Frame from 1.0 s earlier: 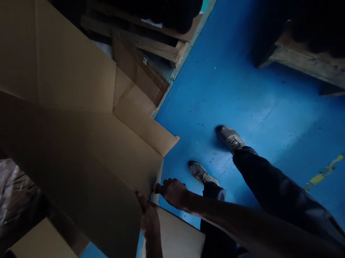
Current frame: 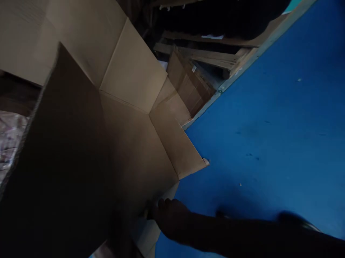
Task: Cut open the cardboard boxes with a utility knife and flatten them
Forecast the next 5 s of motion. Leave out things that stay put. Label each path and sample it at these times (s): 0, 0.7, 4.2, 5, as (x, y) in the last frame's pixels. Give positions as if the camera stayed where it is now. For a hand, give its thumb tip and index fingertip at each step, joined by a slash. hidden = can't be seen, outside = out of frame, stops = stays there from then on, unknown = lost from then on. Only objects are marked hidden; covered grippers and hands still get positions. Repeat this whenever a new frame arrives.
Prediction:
large brown cardboard box: (119, 133) (119, 142) (117, 137) (117, 135)
yellow and black utility knife: (149, 211) (148, 214) (168, 193) (174, 189)
left hand: (123, 212)/(118, 206) (118, 212)/(109, 203) stops
right hand: (159, 216)/(150, 203) (161, 216)/(150, 202) (175, 198)/(172, 189) (179, 196)/(180, 191)

